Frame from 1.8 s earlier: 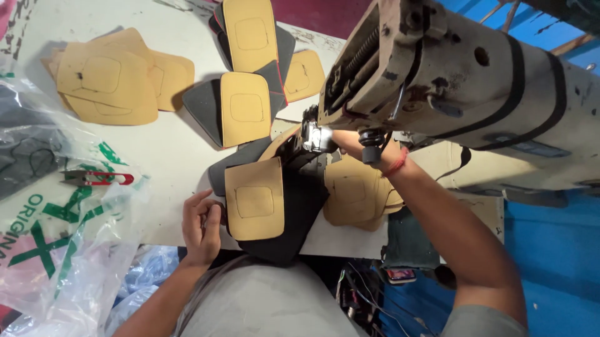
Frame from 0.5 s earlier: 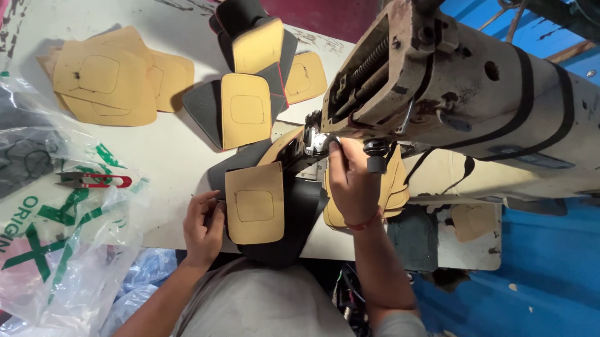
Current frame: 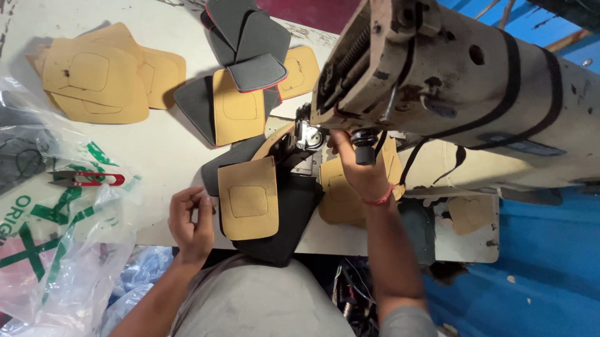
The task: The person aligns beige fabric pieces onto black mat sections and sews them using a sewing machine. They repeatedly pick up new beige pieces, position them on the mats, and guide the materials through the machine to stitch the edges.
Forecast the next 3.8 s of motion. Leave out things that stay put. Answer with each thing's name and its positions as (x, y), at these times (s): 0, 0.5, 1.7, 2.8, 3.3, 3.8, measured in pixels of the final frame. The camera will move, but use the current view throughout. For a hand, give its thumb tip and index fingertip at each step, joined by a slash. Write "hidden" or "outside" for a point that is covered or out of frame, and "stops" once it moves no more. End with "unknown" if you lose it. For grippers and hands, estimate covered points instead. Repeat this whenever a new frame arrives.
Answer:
empty metal bobbin: (314, 138) (316, 139) (329, 234) (352, 214) hidden hidden
left hand: (207, 199)/(201, 190) (304, 163)/(308, 154) (339, 242)/(337, 229) (351, 204)/(357, 217) (347, 232)/(360, 226) (314, 266)/(334, 253)
right hand: (337, 133)/(335, 132) (335, 136)/(336, 138) (491, 158)/(495, 150) (353, 229)/(373, 195) (505, 213)/(513, 208) (503, 177)/(486, 160)

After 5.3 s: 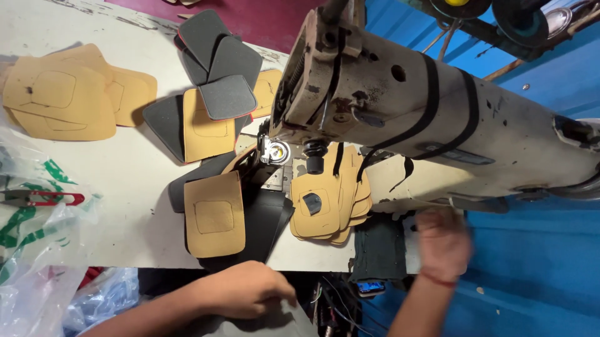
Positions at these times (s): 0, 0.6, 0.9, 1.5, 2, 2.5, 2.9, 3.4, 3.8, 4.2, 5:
left hand: (275, 299)/(293, 298) (293, 284)/(303, 280) (306, 281)/(318, 278) (265, 318)/(279, 313) (262, 290)/(262, 285) (236, 308)/(240, 300) (233, 300)/(228, 293) (242, 280)/(233, 277) (213, 273)/(210, 266) (104, 228)/(113, 223) (225, 184)/(236, 191)
right hand: (465, 218)/(455, 212) (453, 192)/(464, 180) (449, 196)/(457, 178) (448, 192)/(459, 175) (456, 189)/(467, 176) (464, 189)/(473, 177) (470, 192)/(478, 182) (458, 197)/(466, 186) (447, 204)/(460, 192) (483, 221)/(486, 223) (259, 194)/(267, 188)

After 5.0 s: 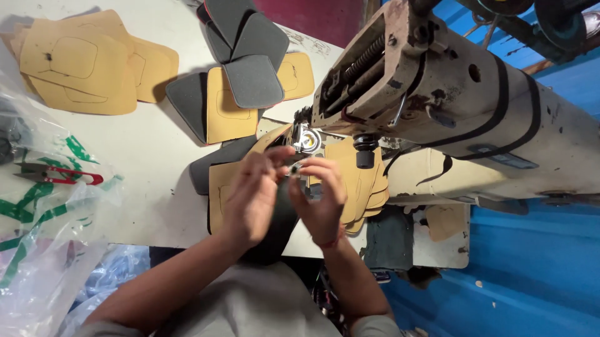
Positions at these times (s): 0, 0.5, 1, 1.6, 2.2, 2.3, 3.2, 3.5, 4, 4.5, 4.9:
bobbin wound with thread: (294, 169) (310, 140) stops
left hand: (259, 164)/(269, 171) (272, 185)/(280, 198) (298, 191)/(297, 179) (297, 149)/(273, 160) (330, 242)/(326, 242) (326, 228)/(325, 227) (291, 161)/(284, 154) (292, 157)/(289, 157) (287, 158)/(279, 156) (289, 178)/(287, 176) (284, 186)/(291, 175)
right hand: (289, 176)/(300, 170) (318, 164)/(312, 169) (324, 225)/(311, 222) (304, 171)/(308, 180) (312, 289)/(314, 290) (324, 314)/(326, 314) (586, 190)/outside (555, 213)/(566, 198) (540, 207)/(565, 196) (329, 168)/(335, 156) (308, 153)/(309, 155)

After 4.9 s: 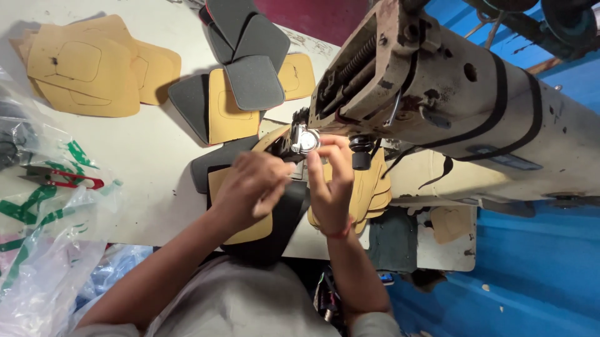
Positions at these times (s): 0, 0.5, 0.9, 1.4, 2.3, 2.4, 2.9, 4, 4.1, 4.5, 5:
beige fabric piece with black backing: (240, 204) (240, 204) (240, 204) (236, 201) (238, 199) (238, 192) (233, 189) (261, 156) (261, 168) (267, 142) (268, 164)
metal bobbin cover cap: (322, 191) (321, 191) (332, 176) (321, 144) (308, 140) stops
left hand: (286, 186)/(292, 176) (214, 140)/(212, 126) (224, 187)/(206, 164) (231, 204)/(209, 175) (241, 198)/(241, 184) (239, 196)/(239, 183) (238, 187)/(239, 178) (264, 144)/(269, 137) (264, 155)/(269, 148) (270, 123)/(277, 114) (265, 158)/(274, 145)
right hand: (309, 153)/(310, 155) (326, 197)/(327, 180) (330, 181)/(327, 175) (332, 136)/(332, 134) (279, 188)/(289, 175) (273, 188)/(291, 172) (272, 184)/(274, 169) (313, 149)/(317, 135) (313, 150)/(317, 138) (312, 144)/(315, 136) (312, 151)/(314, 146)

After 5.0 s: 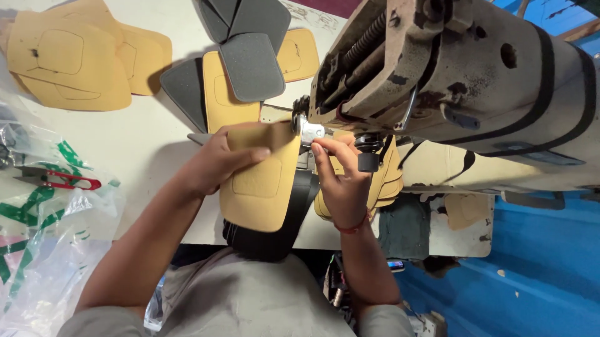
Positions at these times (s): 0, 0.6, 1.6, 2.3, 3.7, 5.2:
beige fabric piece with black backing: (260, 176) (261, 178) (249, 169) (263, 168) (261, 165) (261, 106)
left hand: (265, 155)/(274, 139) (267, 157)/(277, 130) (261, 151)/(275, 130) (259, 166)/(259, 140) (256, 171)/(263, 156) (258, 125)/(262, 103)
right hand: (315, 146)/(317, 141) (310, 144)/(314, 139) (460, 196)/(491, 191) (296, 202)/(285, 199) (288, 206)/(283, 204) (286, 178)/(276, 181)

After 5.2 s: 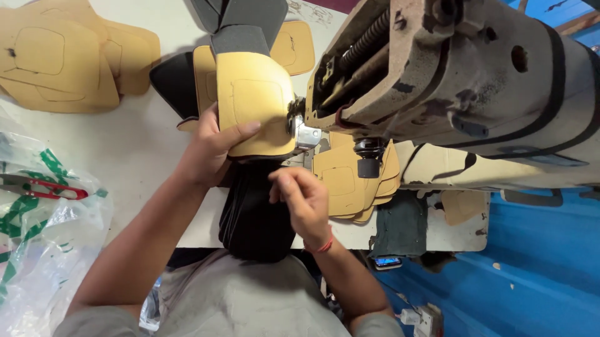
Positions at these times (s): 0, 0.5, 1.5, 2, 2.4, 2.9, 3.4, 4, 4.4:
beige fabric piece with black backing: (255, 105) (238, 129) (240, 122) (239, 123) (238, 136) (244, 148) (249, 152) (255, 157) (258, 153)
left hand: (252, 125)/(256, 101) (250, 147)/(250, 129) (264, 134)/(263, 124) (240, 139)/(259, 143) (241, 157)/(269, 175) (240, 175)/(269, 205) (244, 184)/(273, 214) (243, 173)/(223, 134) (250, 180)/(237, 149)
right hand: (283, 179)/(272, 182) (273, 210)/(270, 209) (262, 213)/(262, 210) (265, 211)/(264, 210) (286, 203)/(279, 202) (290, 199)/(281, 200) (292, 192)/(282, 192) (275, 202)/(276, 207) (285, 196)/(281, 204)

